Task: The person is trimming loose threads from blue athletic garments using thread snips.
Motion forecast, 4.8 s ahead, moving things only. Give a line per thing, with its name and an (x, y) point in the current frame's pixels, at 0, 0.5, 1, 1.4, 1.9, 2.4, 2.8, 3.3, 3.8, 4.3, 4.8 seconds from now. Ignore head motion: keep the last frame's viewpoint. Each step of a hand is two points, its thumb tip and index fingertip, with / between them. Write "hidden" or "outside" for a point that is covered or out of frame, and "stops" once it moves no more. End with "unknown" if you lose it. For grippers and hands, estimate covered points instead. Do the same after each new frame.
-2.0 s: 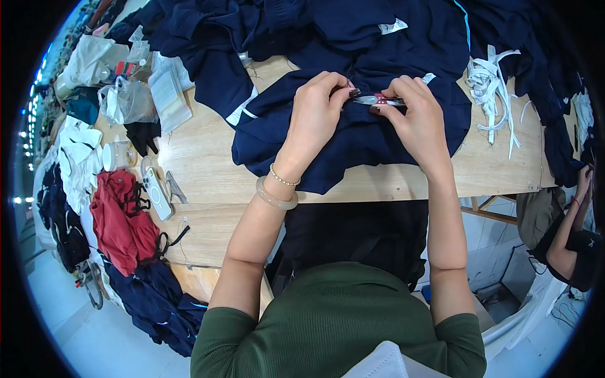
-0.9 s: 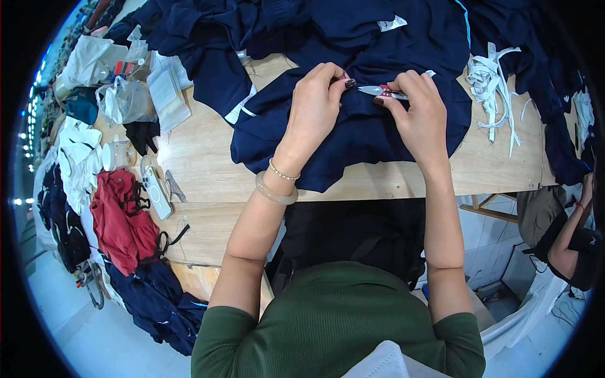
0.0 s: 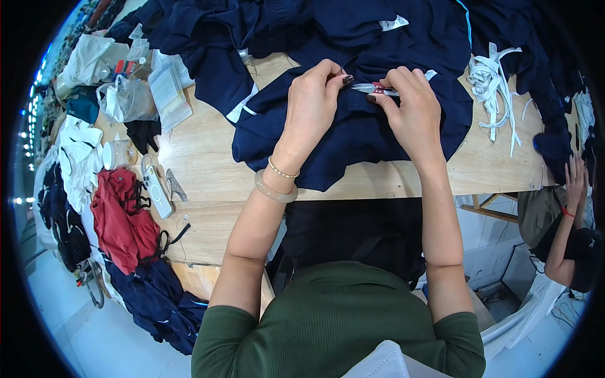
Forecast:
navy blue athletic shorts: (354, 123) (354, 123) (354, 123) (356, 123) (366, 122) (363, 111) (363, 111) (360, 114) stops
metal thread snips: (374, 89) (376, 91) (370, 90) (407, 86) (418, 69) (425, 77) (418, 90) (397, 114) (381, 150) (423, 146) (417, 100)
left hand: (341, 75)/(338, 76) (343, 75)/(338, 77) (343, 76)/(339, 78) (346, 89)/(349, 87) (374, 92)/(364, 80) (373, 146)/(376, 149) (362, 139)/(370, 137) (342, 111)/(346, 112) (349, 103)/(364, 109) (347, 95)/(361, 107) (347, 99)/(361, 109)
right hand: (378, 95)/(390, 90) (380, 95)/(391, 93) (375, 96)/(386, 90) (409, 94)/(420, 89) (420, 76)/(412, 79) (411, 81)/(407, 80) (417, 82)/(411, 87) (378, 111)/(368, 93) (372, 119)/(371, 108) (390, 117)/(389, 100) (413, 110)/(421, 104)

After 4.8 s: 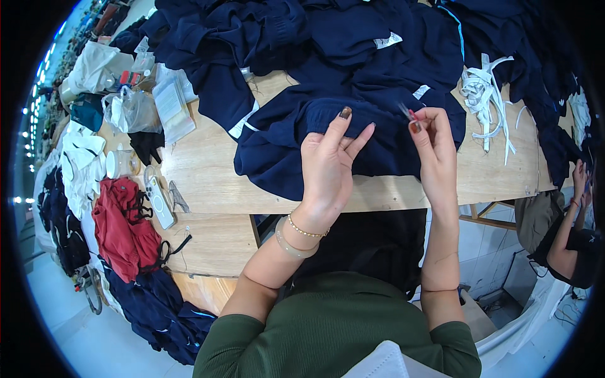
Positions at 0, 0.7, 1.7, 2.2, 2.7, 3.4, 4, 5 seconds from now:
navy blue athletic shorts: (354, 130) (358, 131) (360, 124) (355, 139) (355, 140) (352, 140) (360, 140) (365, 140)
metal thread snips: (410, 115) (393, 114) (392, 135) (516, 154) (449, 145) (472, 130) (491, 139) (440, 144)
left hand: (343, 116)/(357, 125) (347, 111)/(359, 122) (338, 104)/(358, 117) (309, 196)/(313, 201) (283, 146)/(285, 146) (239, 128)/(244, 125) (339, 130)/(339, 128) (364, 125)/(365, 120)
right hand: (406, 125)/(414, 119) (389, 121)/(401, 108) (387, 143)/(404, 128) (521, 155)/(510, 148) (448, 149)/(451, 140) (457, 129)/(454, 127) (478, 129)/(469, 130) (445, 142)/(425, 144)

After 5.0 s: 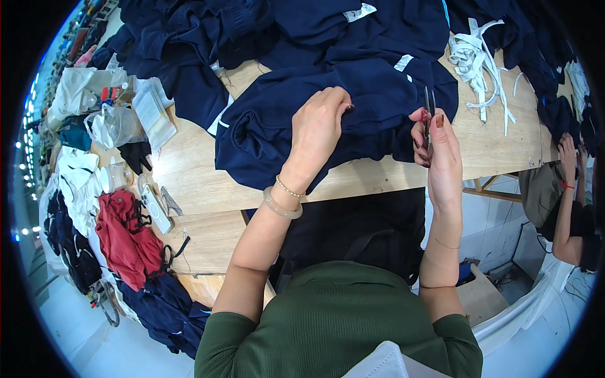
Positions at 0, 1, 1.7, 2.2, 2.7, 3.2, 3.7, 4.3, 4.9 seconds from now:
metal thread snips: (428, 118) (380, 132) (370, 124) (439, 115) (477, 154) (458, 154) (489, 161) (422, 148) (418, 148)
left hand: (344, 105)/(345, 100) (339, 95)/(340, 95) (341, 86)/(342, 87) (340, 106)/(344, 104) (396, 140)/(393, 133) (404, 133)/(396, 117) (388, 119)/(384, 121) (388, 131)/(393, 125) (389, 133)/(387, 131)
right hand: (434, 116)/(412, 119) (376, 134)/(386, 133) (366, 127)/(374, 126) (442, 130)/(449, 124) (462, 155)/(467, 145) (440, 152)/(439, 150) (477, 158)/(475, 152) (432, 146)/(422, 159) (425, 143)/(415, 156)

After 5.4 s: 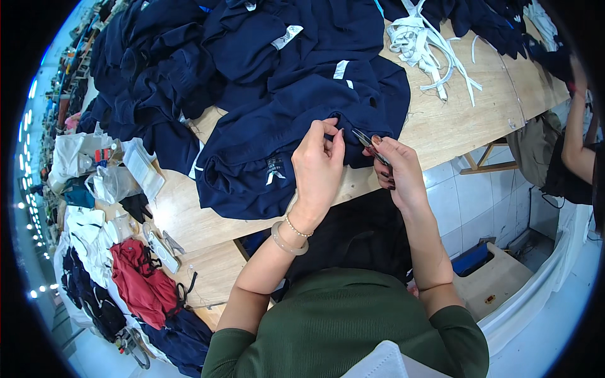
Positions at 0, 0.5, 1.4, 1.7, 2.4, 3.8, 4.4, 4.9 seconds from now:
metal thread snips: (371, 146) (372, 145) (372, 149) (370, 149) (370, 147) (361, 139) (444, 107) (403, 135)
left hand: (338, 133)/(332, 133) (335, 129)/(332, 128) (341, 145)/(340, 145) (340, 143)/(339, 141) (344, 145)/(342, 146) (341, 146)/(342, 145) (386, 232)/(382, 227) (365, 134)/(374, 118)
right hand: (376, 140)/(370, 156) (378, 139)/(370, 155) (379, 143)/(374, 156) (376, 145)/(371, 154) (377, 141)/(370, 154) (370, 137)/(365, 149) (449, 111)/(423, 113) (386, 140)/(385, 130)

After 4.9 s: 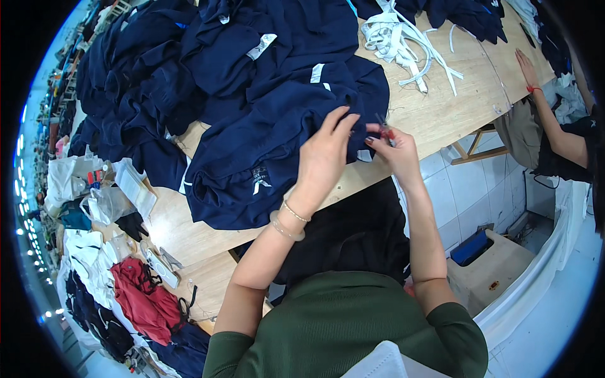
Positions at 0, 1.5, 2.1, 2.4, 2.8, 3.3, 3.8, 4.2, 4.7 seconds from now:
metal thread snips: (386, 131) hidden (400, 145) (424, 114) (329, 145) (310, 80) (315, 52) (348, 55) (379, 80)
left hand: (347, 134)/(354, 118) (337, 125)/(338, 122) (364, 170)/(364, 163) (343, 217)/(342, 210) (208, 182)/(196, 172) (201, 167)/(204, 167) (201, 158)/(202, 163) (190, 171)/(198, 167) (200, 185)/(207, 178)

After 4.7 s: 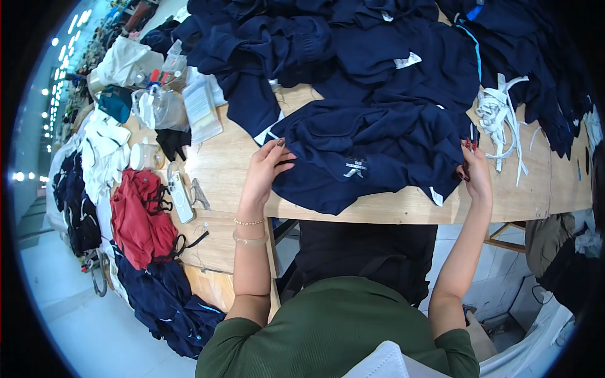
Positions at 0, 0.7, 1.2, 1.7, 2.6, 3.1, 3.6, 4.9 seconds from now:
metal thread snips: (472, 144) (481, 145) (490, 147) (481, 178) (408, 186) (441, 183) (412, 166) (413, 163)
left hand: (279, 143)/(287, 141) (281, 143)/(291, 136) (270, 150)/(279, 128) (255, 162)/(245, 163) (378, 184)/(391, 181) (367, 154)/(365, 135) (368, 152)/(372, 146) (371, 151)/(380, 154)
right hand: (462, 142)/(454, 143) (450, 153)/(435, 146) (480, 156)/(476, 140) (478, 175)/(484, 179) (416, 183)/(416, 161) (426, 194)/(438, 176) (413, 175)/(424, 157) (415, 171)/(424, 155)

